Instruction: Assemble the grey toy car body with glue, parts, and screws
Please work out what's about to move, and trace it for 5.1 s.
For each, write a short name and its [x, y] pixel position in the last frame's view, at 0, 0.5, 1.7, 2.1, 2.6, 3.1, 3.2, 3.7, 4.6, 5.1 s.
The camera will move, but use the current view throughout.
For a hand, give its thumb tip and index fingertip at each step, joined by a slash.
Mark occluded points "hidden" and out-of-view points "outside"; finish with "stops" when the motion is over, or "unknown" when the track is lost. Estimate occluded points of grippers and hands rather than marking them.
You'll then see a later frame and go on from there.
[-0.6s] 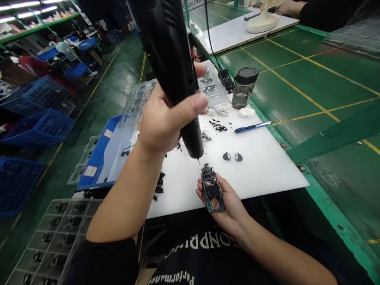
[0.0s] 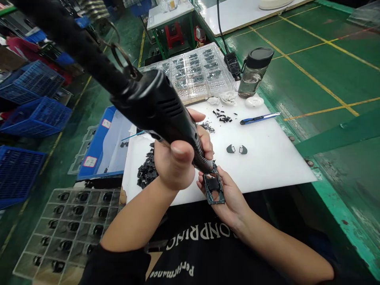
black electric screwdriver: [166, 115] [174, 121] [185, 139] [191, 95] [185, 100] [168, 103] [166, 103] [151, 99] [191, 30] [188, 7]
grey toy car body: [213, 185] [213, 186] [214, 187] [198, 178] [200, 176] [199, 176] [199, 176] [199, 176] [196, 175] [196, 183]
left hand: [179, 146]/[203, 120] [193, 154]/[209, 126] [216, 170]/[216, 131] [210, 95]/[208, 85] [202, 100]/[202, 89] [185, 123]/[204, 95] [184, 126]/[204, 98] [161, 129]/[195, 92] [192, 34]/[204, 30] [189, 178]/[189, 165]
right hand: [216, 166]/[206, 169] [217, 165]/[207, 167] [218, 165]/[210, 167] [192, 185]/[195, 182] [204, 169]/[206, 166] [213, 159]/[211, 161] [212, 160]/[212, 163] [211, 162]/[211, 164] [194, 183]/[191, 168] [202, 172]/[190, 182]

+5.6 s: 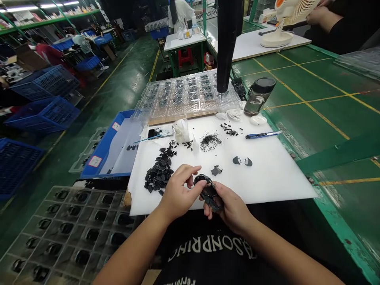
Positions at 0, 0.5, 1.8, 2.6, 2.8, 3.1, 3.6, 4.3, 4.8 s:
grey toy car body: [208, 192] [210, 200] [207, 196] [207, 198] [208, 198] [203, 196] [202, 204] [198, 206] [198, 207]
left hand: [202, 181]/[203, 170] [199, 176]/[197, 188] [199, 188]/[200, 179] [197, 187]/[197, 179] [194, 185]/[194, 184] [194, 195]/[195, 187] [188, 204]/[190, 195] [195, 218]/[195, 195] [195, 220]/[195, 197]
right hand: [214, 182]/[202, 194] [215, 183]/[201, 196] [213, 183]/[200, 193] [212, 184]/[200, 194] [212, 184]/[200, 194] [205, 197]/[199, 190] [203, 215]/[196, 194] [199, 222]/[197, 195] [200, 221]/[198, 195]

